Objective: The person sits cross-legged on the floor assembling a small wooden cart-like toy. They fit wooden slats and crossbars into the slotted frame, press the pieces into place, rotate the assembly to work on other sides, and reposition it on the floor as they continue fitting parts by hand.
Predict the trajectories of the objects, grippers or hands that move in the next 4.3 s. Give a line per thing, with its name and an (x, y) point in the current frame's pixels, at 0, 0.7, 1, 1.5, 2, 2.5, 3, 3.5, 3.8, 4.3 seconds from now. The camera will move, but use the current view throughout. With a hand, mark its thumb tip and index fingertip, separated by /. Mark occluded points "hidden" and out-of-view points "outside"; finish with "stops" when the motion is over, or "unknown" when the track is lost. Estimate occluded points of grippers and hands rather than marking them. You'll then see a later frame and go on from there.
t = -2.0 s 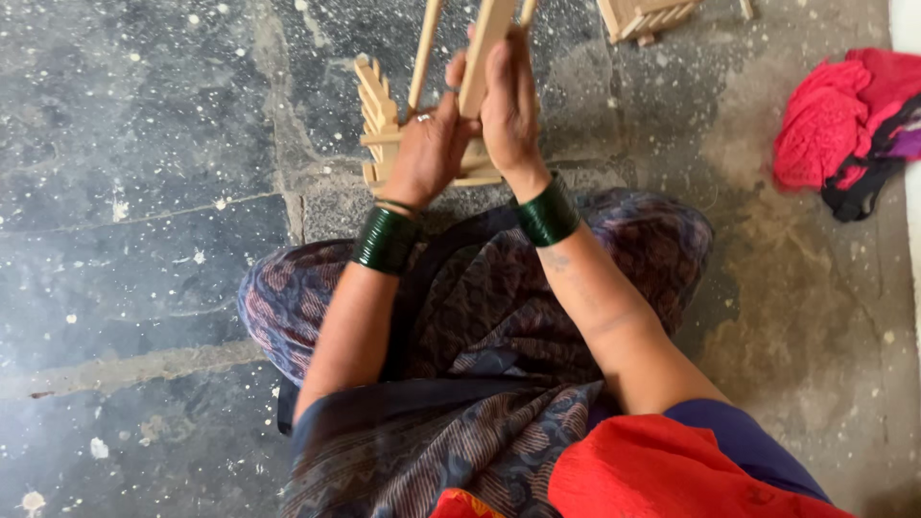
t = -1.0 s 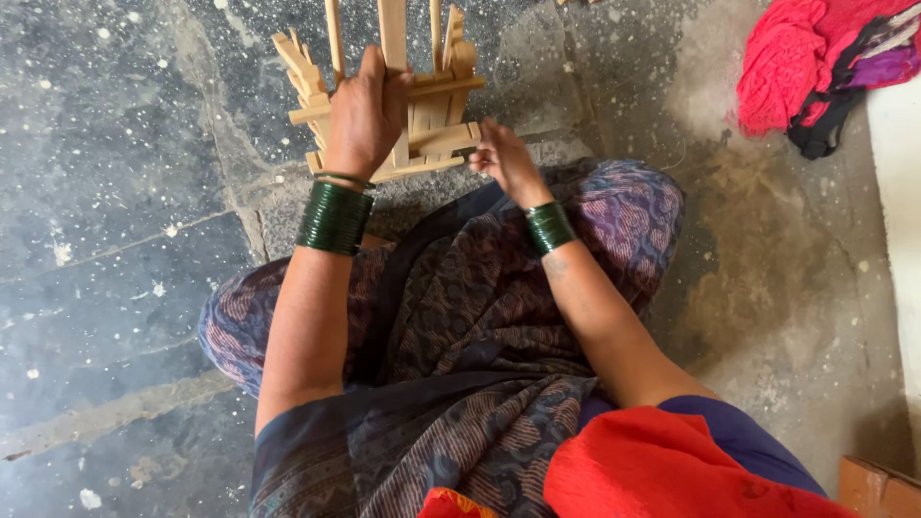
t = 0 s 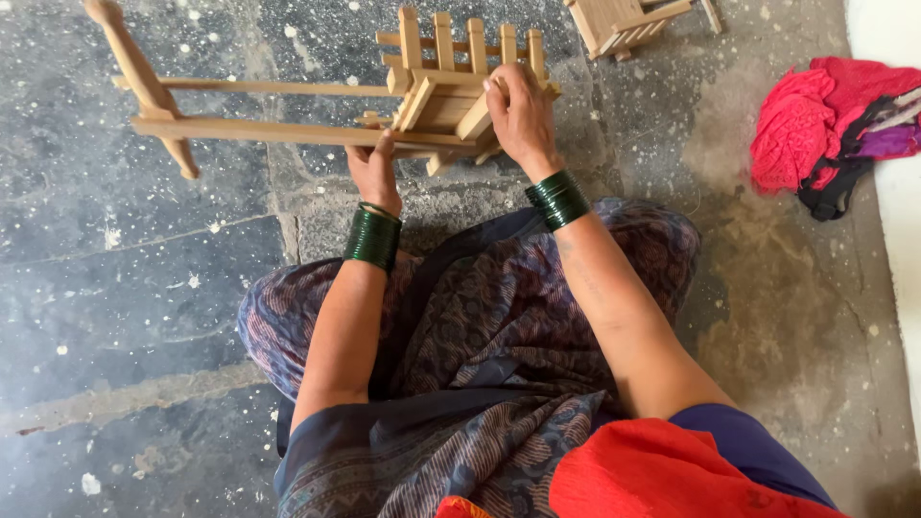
large wooden toy cart: (429, 101) (407, 116) (407, 114) (425, 127) (424, 141) (422, 141) (424, 141) stops
left hand: (386, 127)/(366, 115) (390, 151)/(362, 155) (403, 135)/(369, 118) (410, 144)/(395, 145) (408, 154)/(399, 159) (406, 154)/(395, 163) (406, 156)/(395, 170) (413, 156)/(398, 168) stops
right hand: (488, 77)/(495, 83) (443, 117)/(459, 106) (447, 115)/(460, 104) (467, 123)/(477, 117) (537, 123)/(517, 112) (575, 141)/(568, 129) (552, 169)/(549, 161) (580, 141)/(569, 139) (564, 135)/(557, 127) (540, 107)/(538, 106)

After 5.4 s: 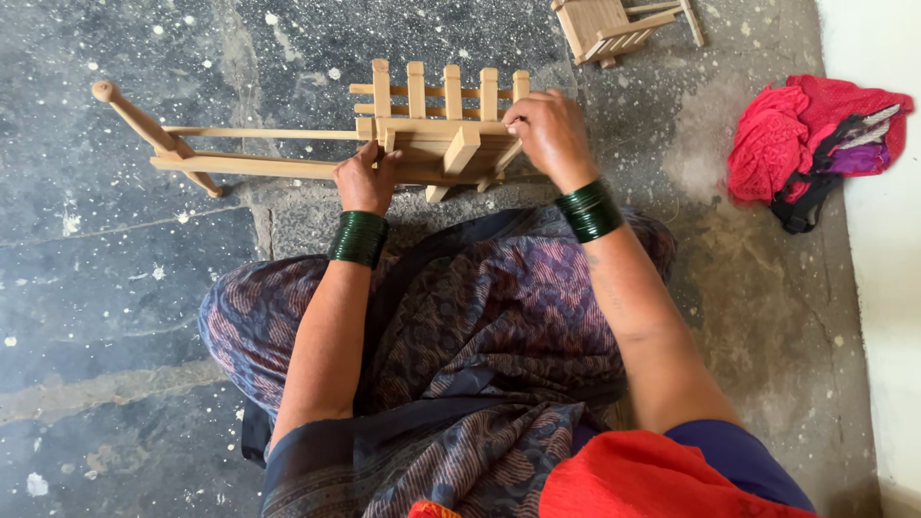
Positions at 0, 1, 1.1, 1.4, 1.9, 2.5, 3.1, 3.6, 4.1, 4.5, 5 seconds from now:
large wooden toy cart: (412, 140) (404, 142) (402, 142) (400, 139) (398, 138) (383, 134) (368, 133) (372, 134) (379, 136) stops
left hand: (396, 151)/(382, 163) (385, 157)/(373, 157) (382, 157)/(370, 156) (381, 157)/(369, 155) (378, 156)/(368, 158) (364, 149)/(354, 151) (352, 151)/(340, 149) (354, 153)/(345, 153) (359, 154)/(349, 157) (362, 153)/(349, 146) (362, 154)/(352, 153)
right hand: (507, 123)/(508, 125) (514, 154)/(524, 150) (509, 155)/(521, 153) (492, 164)/(501, 163) (484, 164)/(492, 164) (484, 138)/(488, 135) (478, 139)/(481, 135) (471, 163)/(466, 161) (446, 150)/(446, 144) (437, 156)/(435, 150) (453, 153)/(453, 145)

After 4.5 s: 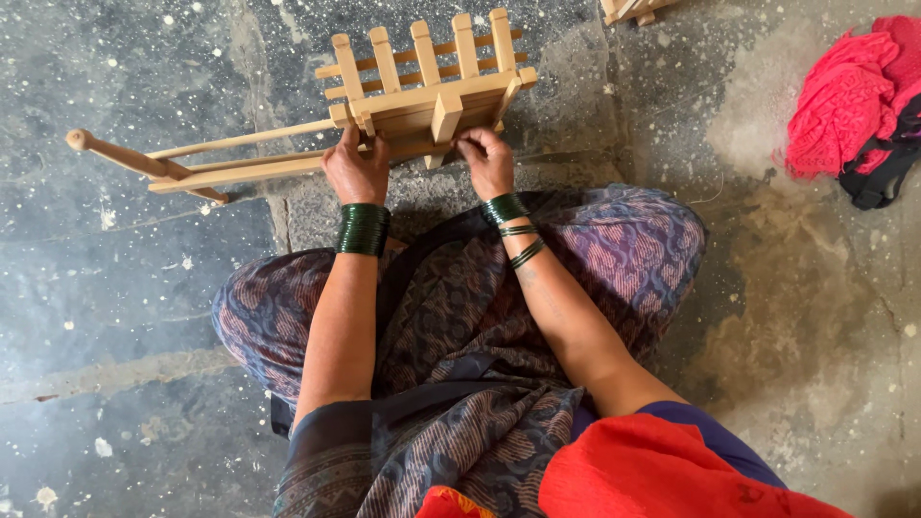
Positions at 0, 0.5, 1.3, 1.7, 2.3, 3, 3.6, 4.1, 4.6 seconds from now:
large wooden toy cart: (396, 114) (399, 112) (401, 113) (397, 107) (389, 114) (410, 109) (407, 116) (397, 115) (414, 104)
left hand: (376, 135)/(363, 129) (377, 136)/(367, 135) (383, 134)/(374, 138) (386, 132)/(376, 132) (392, 129)/(385, 129) stops
right hand: (453, 136)/(451, 130) (470, 132)/(468, 124) (453, 97)/(448, 108) (416, 94)/(413, 107) (388, 87)/(385, 105) (401, 74)/(402, 91) (373, 74)/(379, 85) (371, 84)/(379, 96) (433, 58)/(435, 72)

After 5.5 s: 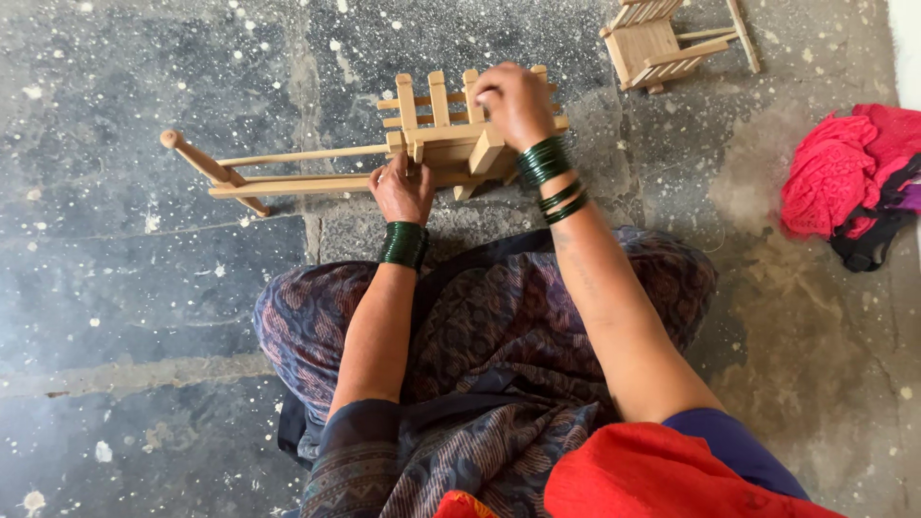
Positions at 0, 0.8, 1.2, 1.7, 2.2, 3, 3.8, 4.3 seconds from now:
right hand: (473, 81)/(471, 96) (473, 86)/(473, 97) (512, 86)/(511, 97) (502, 89)/(505, 101) (528, 112)/(527, 121) (522, 111)/(517, 120) (522, 90)/(519, 108) (534, 78)/(533, 93)

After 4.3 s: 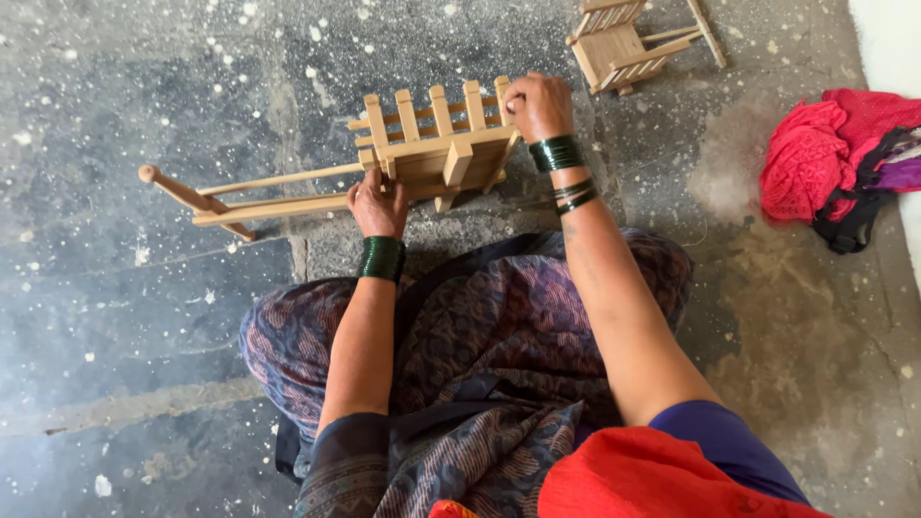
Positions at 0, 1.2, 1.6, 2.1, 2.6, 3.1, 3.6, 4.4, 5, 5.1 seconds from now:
right hand: (505, 89)/(504, 104) (515, 151)/(516, 146) (503, 152)/(502, 151) (500, 155)/(505, 141) (502, 155)/(502, 151) (516, 161)/(516, 153) (499, 165)/(498, 160) stops

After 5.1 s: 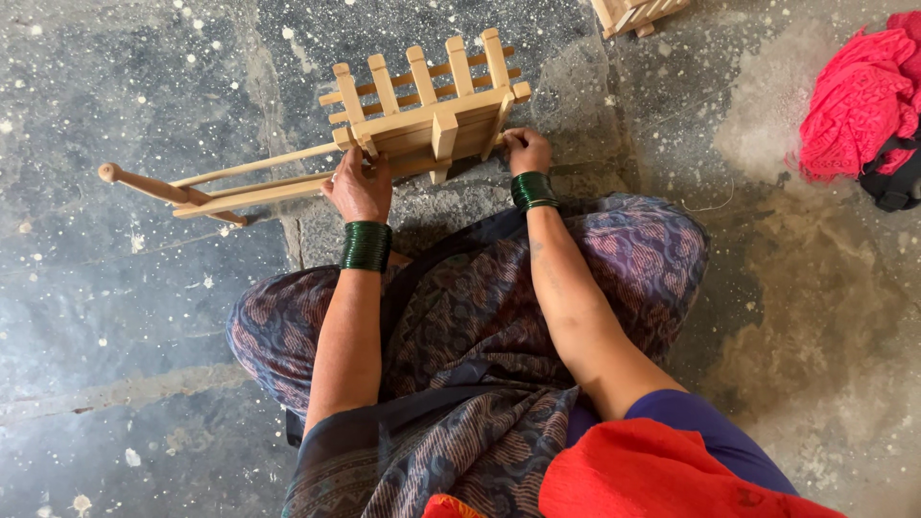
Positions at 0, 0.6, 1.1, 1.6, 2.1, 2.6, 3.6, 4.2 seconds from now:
large wooden toy cart: (394, 134) (395, 133) (396, 132) (400, 129) (405, 129) (410, 129) (413, 123) (414, 123)
left hand: (382, 155)/(370, 161) (384, 154)/(371, 159) (384, 152)/(371, 161) (386, 151)/(376, 160) (389, 148)/(380, 153) (389, 147)/(383, 143) (398, 147)/(387, 145) (392, 146)/(384, 135)
right hand: (503, 123)/(500, 123) (506, 128)/(502, 130) (503, 117)/(495, 118) (496, 150)/(494, 147) (473, 111)/(470, 107) (462, 102)/(456, 108) (462, 110)/(457, 113) (450, 93)/(445, 97)

